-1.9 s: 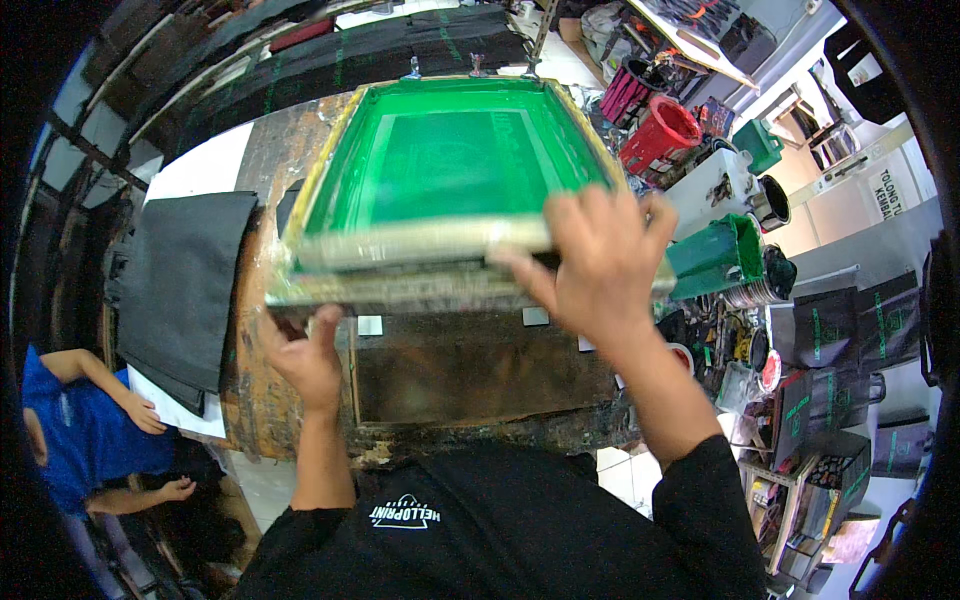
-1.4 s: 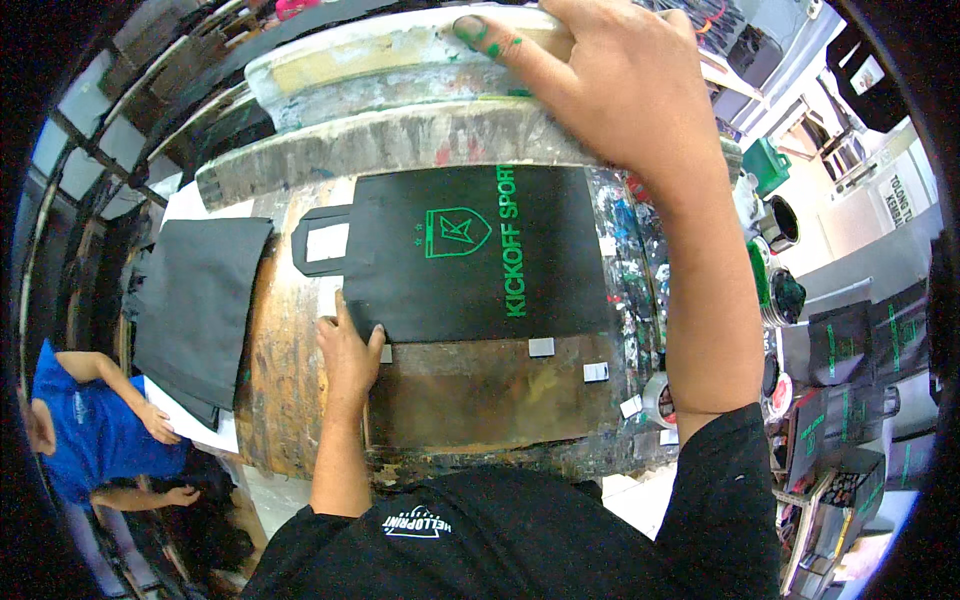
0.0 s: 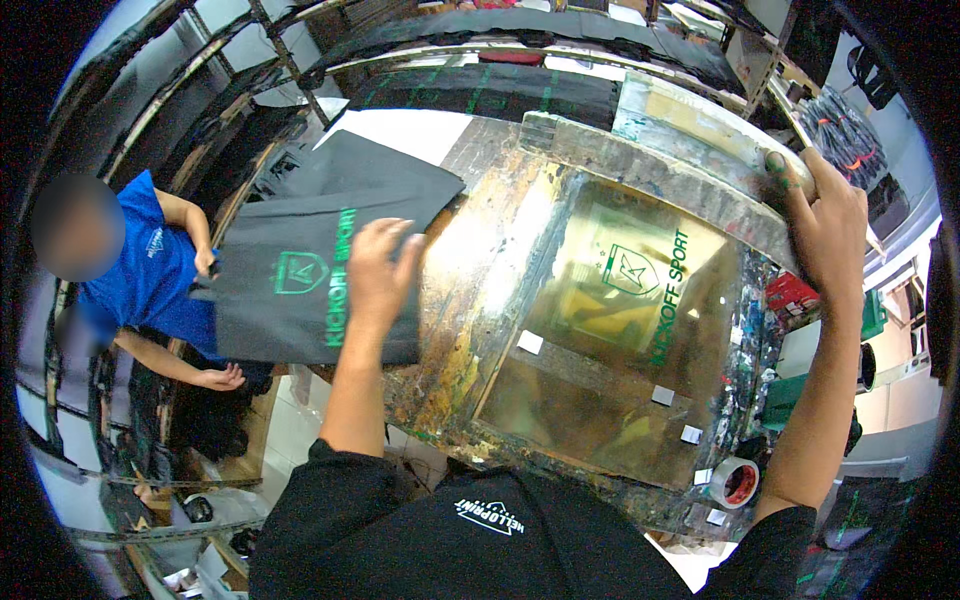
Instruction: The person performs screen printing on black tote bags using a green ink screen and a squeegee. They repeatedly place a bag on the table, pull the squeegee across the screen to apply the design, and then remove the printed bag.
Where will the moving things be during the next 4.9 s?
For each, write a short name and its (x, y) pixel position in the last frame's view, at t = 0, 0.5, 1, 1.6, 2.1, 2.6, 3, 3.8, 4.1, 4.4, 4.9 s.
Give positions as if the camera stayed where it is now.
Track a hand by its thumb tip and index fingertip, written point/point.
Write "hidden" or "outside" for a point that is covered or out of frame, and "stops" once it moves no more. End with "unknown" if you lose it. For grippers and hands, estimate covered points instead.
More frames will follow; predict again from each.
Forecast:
wooden screen printing frame with green ink: (660, 177) (654, 172) (663, 186) (683, 204) (718, 210) (708, 210) (682, 213) (636, 277) (633, 281) stops
wooden squeegee: (713, 132) (712, 132) (721, 145) (719, 160) (740, 160) (730, 161) (716, 166) (626, 351) (641, 288) (651, 213) (651, 179)
black tote bag: (382, 172) (355, 212) (351, 213) (555, 268) (626, 288) (630, 294) (511, 223) stops
left hand: (414, 241)/(403, 225) (410, 251)/(387, 246) (392, 237)/(382, 232) (634, 309)/(626, 279) (650, 367)/(666, 340) (659, 383)/(676, 353) (632, 317)/(606, 250) (531, 374)/(504, 309) (521, 380)/(495, 314) (520, 383)/(492, 323) (530, 359)/(503, 291)
right hand: (782, 165)/(805, 179) (780, 159)/(805, 172) (771, 162)/(799, 177) (763, 166)/(789, 162) (773, 148)/(796, 184) (771, 149)/(793, 184) (759, 185)/(791, 191) (662, 390)/(679, 355) (676, 327)/(688, 292) (681, 246)/(692, 215) (680, 211)/(689, 177)

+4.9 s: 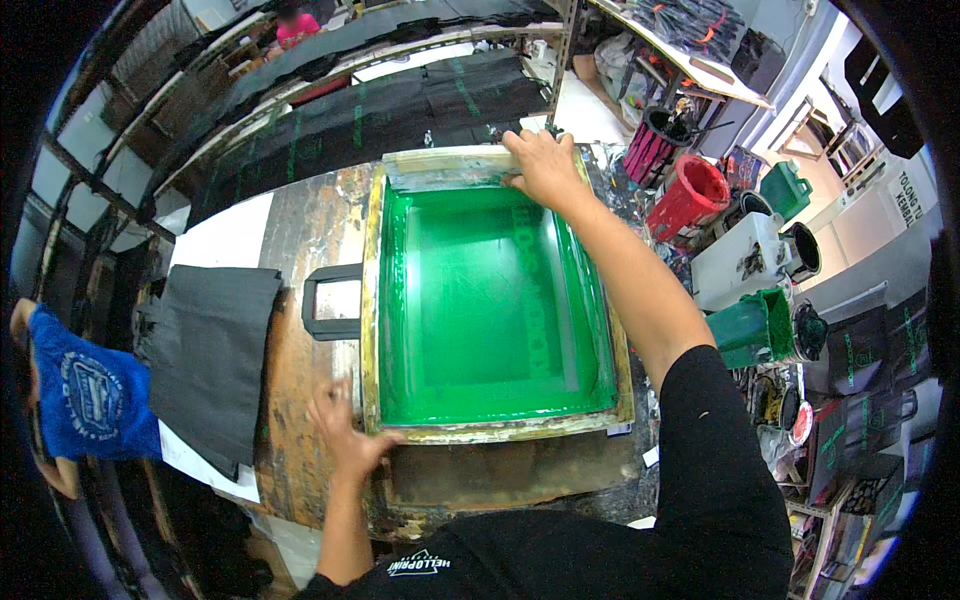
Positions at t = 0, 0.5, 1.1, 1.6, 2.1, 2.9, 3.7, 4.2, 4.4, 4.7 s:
wooden screen printing frame with green ink: (492, 297) (493, 300) (493, 300) (493, 300) (493, 300) (491, 287) (468, 183) (428, 192) (448, 172) (451, 169)
wooden squeegee: (465, 168) (473, 179) (482, 234) (490, 357) (495, 387) (480, 388) (439, 108) (418, 119) (437, 102) (446, 101)
black tote bag: (333, 301) (333, 301) (333, 301) (333, 301) (333, 301) (333, 301) (498, 295) (325, 334) (262, 344) (164, 394)
left hand: (412, 429)/(356, 375) (457, 185)/(420, 173) (463, 243)/(420, 236) (472, 369)/(428, 363) (459, 433)/(403, 378) (380, 420)/(334, 385) (392, 358)/(375, 328) (209, 367)/(206, 344) (158, 395)/(144, 387) (252, 367)/(237, 357)
right hand: (513, 184)/(508, 144) (513, 191)/(507, 154) (528, 247)/(521, 207) (550, 352)/(541, 332) (545, 400)/(538, 369) (538, 398)/(548, 351) (484, 77)/(581, 90) (520, 106)/(575, 72) (534, 105)/(579, 67) (549, 104)/(593, 69)

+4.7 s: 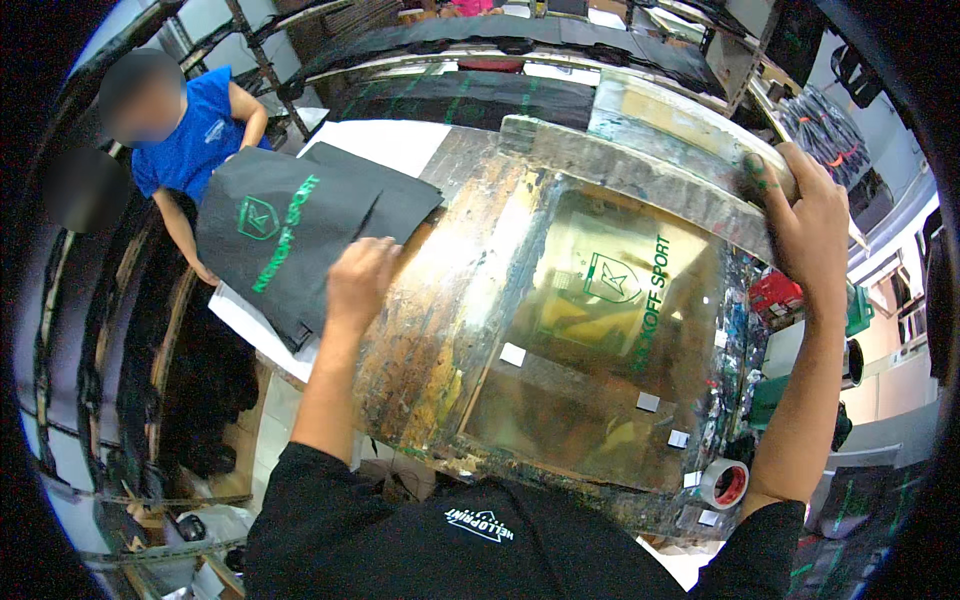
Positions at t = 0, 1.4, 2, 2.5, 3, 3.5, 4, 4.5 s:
wooden screen printing frame with green ink: (648, 177) (639, 208) (678, 222) (692, 215) (673, 212) (632, 255) (615, 287) (614, 293)
wooden squeegee: (698, 132) (695, 160) (705, 168) (715, 165) (700, 162) (639, 290) (601, 356) (624, 255)
black tote bag: (375, 202) (320, 225) (522, 284) (607, 297) (611, 300) (495, 224) stops
left hand: (386, 252)/(374, 238) (360, 236)/(356, 236) (614, 335)/(602, 302) (652, 370)/(660, 331) (666, 381)/(666, 338) (532, 321)/(508, 270) (516, 384)/(481, 322) (508, 393)/(476, 328)
right hand: (759, 166)/(778, 158) (741, 183)/(768, 180) (737, 180)/(762, 172) (754, 157)/(773, 183) (746, 157)/(776, 196) (686, 325)/(711, 289) (645, 393)/(656, 355) (661, 289)/(667, 255)

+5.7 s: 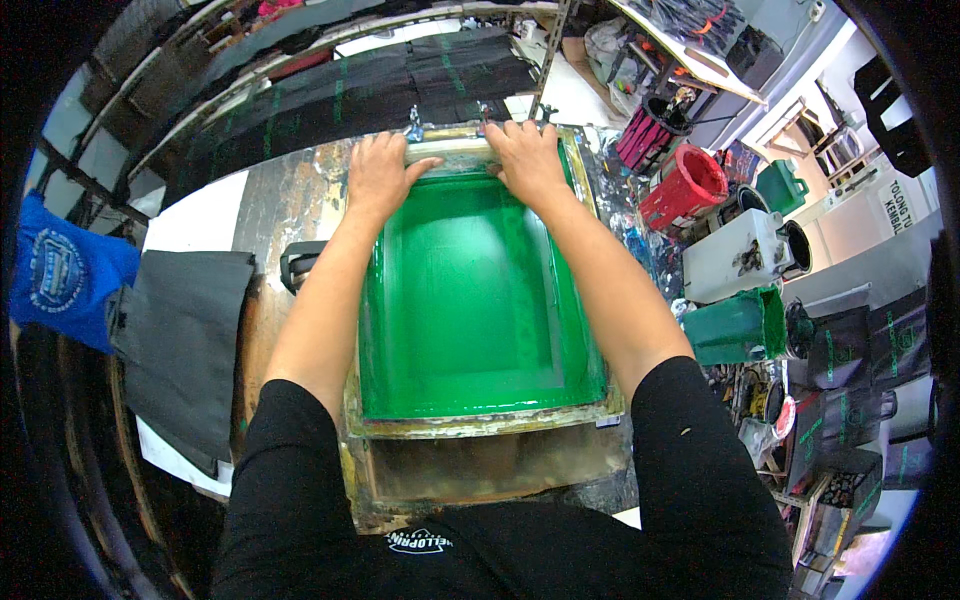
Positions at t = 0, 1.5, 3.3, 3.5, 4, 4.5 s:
wooden screen printing frame with green ink: (480, 282) (480, 282) (447, 177) (427, 182) (431, 178) (431, 170)
wooden squeegee: (456, 154) (477, 378) (430, 106) (434, 104) (446, 86) (439, 87)
black tote bag: (300, 265) (300, 265) (440, 280) (369, 285) (237, 260) (237, 260)
left hand: (437, 162)/(400, 149) (462, 398)/(417, 385) (299, 315)/(293, 288) (208, 299)/(205, 274) (211, 361)/(171, 363) (222, 379)/(219, 386)
right hand: (502, 163)/(490, 131) (545, 382)/(535, 362) (515, 68)/(616, 79) (560, 80)/(626, 62) (579, 88)/(630, 63) (573, 98)/(630, 82)

